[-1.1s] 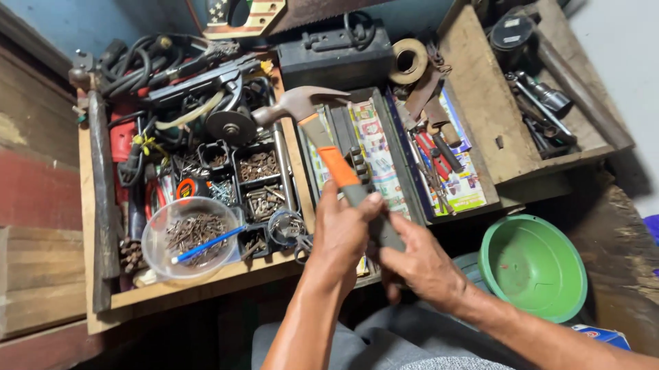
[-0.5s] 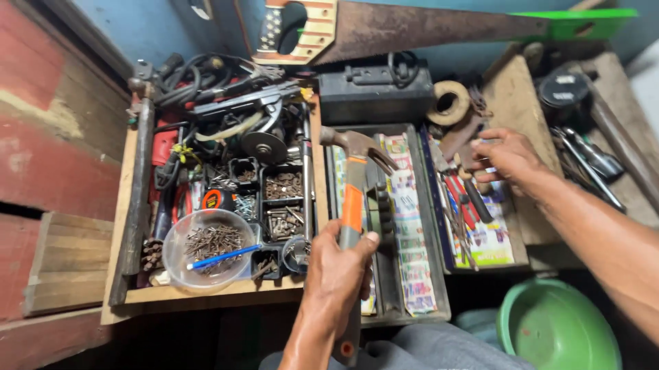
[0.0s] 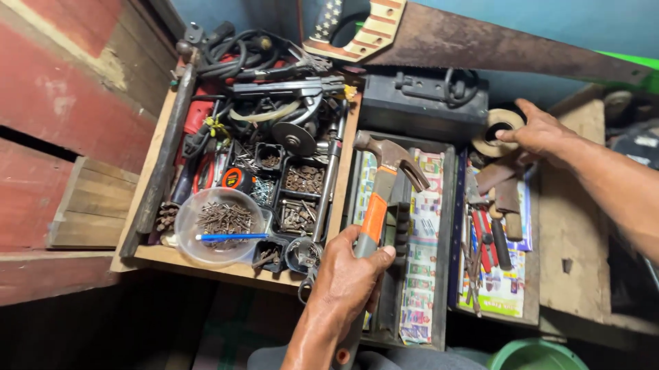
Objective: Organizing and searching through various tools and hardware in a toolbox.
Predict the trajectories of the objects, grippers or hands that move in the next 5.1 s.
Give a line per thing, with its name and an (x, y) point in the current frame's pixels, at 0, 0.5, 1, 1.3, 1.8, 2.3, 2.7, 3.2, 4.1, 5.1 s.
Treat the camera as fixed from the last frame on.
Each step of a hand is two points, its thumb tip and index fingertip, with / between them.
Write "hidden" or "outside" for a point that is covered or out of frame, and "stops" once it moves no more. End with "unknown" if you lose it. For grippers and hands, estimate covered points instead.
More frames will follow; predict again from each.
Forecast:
claw hammer with orange and grey handle: (373, 224) (382, 216) (381, 222) (352, 223) (255, 261) (263, 272) (251, 288) (228, 281) (166, 265) (215, 227)
roll of beige mesh tape: (498, 133) (506, 139) (538, 175) (415, 266) (274, 325) (266, 369) (309, 316) (279, 310) (288, 234) (278, 213)
small black plastic bin: hidden hidden (531, 138) (408, 217) (304, 245) (303, 268) hidden hidden hidden (303, 208)
left hand: (391, 250)/(384, 237) (402, 243)/(393, 233) (412, 244)/(383, 211) (391, 247)/(374, 216) (277, 249)/(300, 253) (277, 277)/(290, 260) (258, 272)/(297, 291) (255, 322)/(265, 275) (182, 292)/(176, 270) (224, 246)/(216, 226)
right hand: (496, 135)/(518, 100) (505, 142)/(516, 139) (545, 179)/(554, 164) (446, 271)/(428, 237) (310, 322)/(309, 279) (312, 368)/(311, 306) (332, 309)/(342, 274) (283, 311)/(295, 268) (281, 239)/(280, 217) (401, 247)/(413, 238)

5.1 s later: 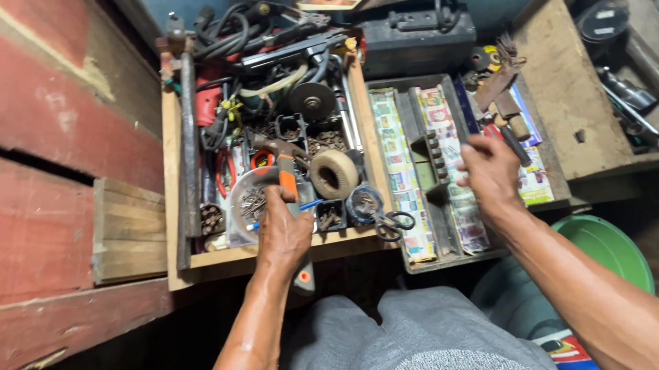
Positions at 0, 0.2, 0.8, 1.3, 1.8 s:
claw hammer with orange and grey handle: (289, 195) (296, 190) (320, 180) (337, 177) (337, 177)
left hand: (305, 210)/(288, 194) (314, 210)/(294, 186) (347, 203)/(309, 180) (441, 179)/(424, 149) (460, 154)/(438, 154)
right hand: (464, 149)/(467, 141) (539, 180)/(552, 177) (519, 196)/(516, 193) (528, 194)/(525, 191) (518, 206)/(501, 223)

